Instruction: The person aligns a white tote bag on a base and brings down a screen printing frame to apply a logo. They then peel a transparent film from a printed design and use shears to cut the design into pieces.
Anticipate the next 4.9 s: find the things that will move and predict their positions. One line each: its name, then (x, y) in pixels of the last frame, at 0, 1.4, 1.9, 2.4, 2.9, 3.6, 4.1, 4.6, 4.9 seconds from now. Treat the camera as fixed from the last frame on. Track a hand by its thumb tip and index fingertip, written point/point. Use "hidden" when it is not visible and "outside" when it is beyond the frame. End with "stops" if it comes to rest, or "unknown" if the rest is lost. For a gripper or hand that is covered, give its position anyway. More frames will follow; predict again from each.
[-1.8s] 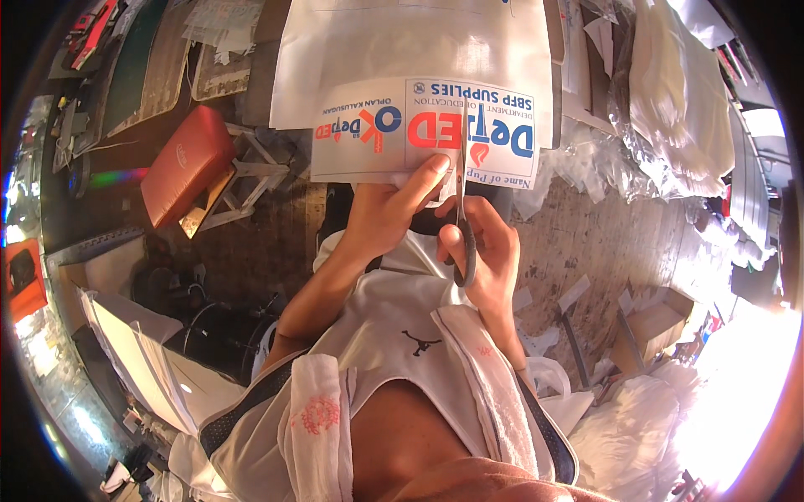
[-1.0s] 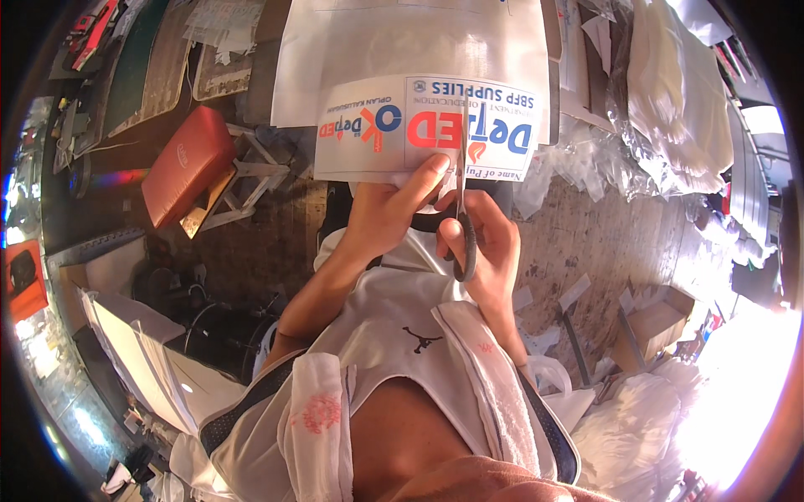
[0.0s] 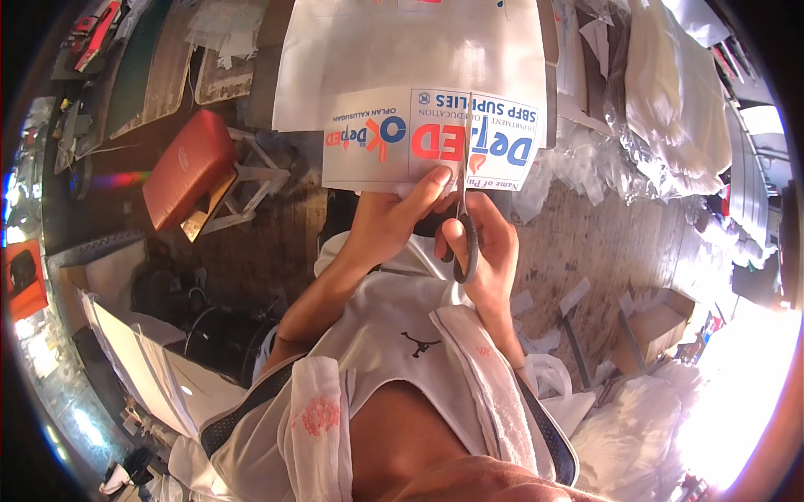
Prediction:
printed DepEd logo sheet: (427, 141) (428, 142) (429, 130) (401, 109) (413, 111) (409, 111) (410, 115) (409, 121) (404, 125)
left hand: (439, 172)/(444, 172) (439, 175)/(446, 168) (440, 144)/(440, 137) (424, 139)/(421, 136) (420, 140)/(418, 129) (415, 142)/(416, 124) (416, 152)/(417, 140) (415, 162)/(418, 146) (413, 164)/(411, 150)
right hand: (438, 222)/(442, 208) (438, 216)/(443, 201) (435, 228)/(445, 199) (435, 246)/(441, 204) (439, 249)/(445, 211) (436, 254)/(446, 223) (432, 253)/(444, 222) (429, 250)/(439, 221) (423, 248)/(434, 219)

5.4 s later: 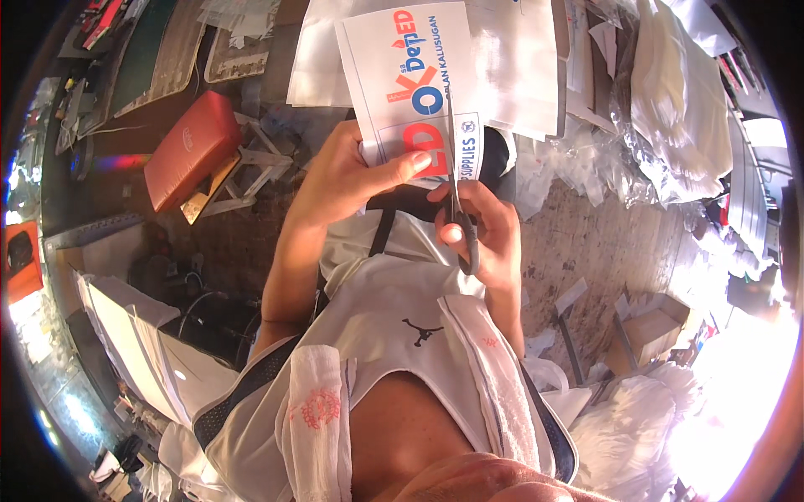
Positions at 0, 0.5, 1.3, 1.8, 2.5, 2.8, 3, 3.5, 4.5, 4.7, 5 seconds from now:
black-handled shears: (455, 196) (470, 198) (464, 198) (476, 197) (470, 184) (462, 189) (460, 190) (463, 148) (463, 160) (457, 164) (450, 163)
printed DepEd logo sheet: (417, 115) (425, 124) (425, 118) (432, 131) (432, 143) (421, 153) (418, 146) (426, 153) (421, 164) (417, 165) (409, 162)
left hand: (424, 158)/(428, 149) (420, 161)/(422, 147) (438, 131)/(436, 112) (455, 149)/(451, 126) (449, 157)/(443, 142) (430, 161)/(439, 168) (424, 158)/(434, 164) (438, 162)/(447, 164) (443, 172)/(439, 171) (438, 176)/(434, 169) (426, 173)/(421, 157)
right hand: (429, 230)/(439, 199) (439, 243)/(447, 201) (434, 240)/(447, 196) (449, 234)/(451, 191) (442, 235)/(444, 193) (436, 244)/(433, 188) (432, 246)/(431, 193) (431, 237)/(437, 179) (442, 256)/(438, 178) (434, 260)/(432, 186) (427, 261)/(427, 207)

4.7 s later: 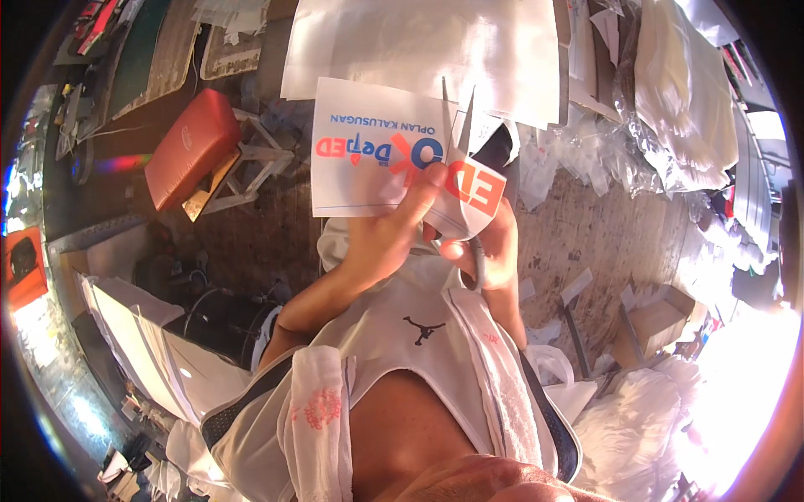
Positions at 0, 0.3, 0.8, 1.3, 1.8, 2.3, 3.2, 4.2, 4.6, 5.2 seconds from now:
black-handled shears: (457, 153) (449, 152) (450, 152) (458, 203) (452, 146) (464, 142) (478, 154) (464, 167) (462, 168) (457, 172)
printed DepEd logo sheet: (415, 156) (406, 152) (406, 147) (403, 135) (406, 136) (425, 146) (431, 168) (423, 193) (424, 197) (422, 201)
left hand: (437, 166)/(432, 159) (424, 163)/(418, 147) (409, 153)/(415, 137) (411, 146)/(404, 115) (410, 142)/(408, 124) (431, 151)/(431, 145) (298, 160)/(346, 117) (429, 153)/(413, 144) (433, 155)/(416, 152) (435, 161)/(416, 160)
right hand: (434, 253)/(432, 177) (427, 254)/(427, 198) (430, 249)/(430, 199) (435, 244)/(439, 208) (430, 240)/(434, 199) (441, 236)/(441, 184) (452, 251)/(453, 197) (444, 273)/(435, 209) (441, 271)/(436, 215) (443, 271)/(440, 224)

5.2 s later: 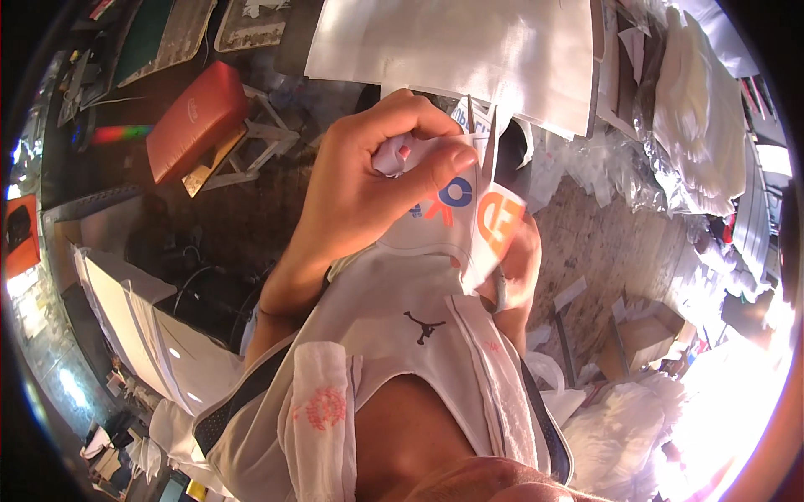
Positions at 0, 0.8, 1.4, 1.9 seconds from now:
black-handled shears: (484, 173) (474, 177) (475, 179) (471, 186)
right hand: (459, 273)/(460, 224) (446, 276)/(450, 222) (443, 271)/(450, 221) (442, 266)/(445, 214)

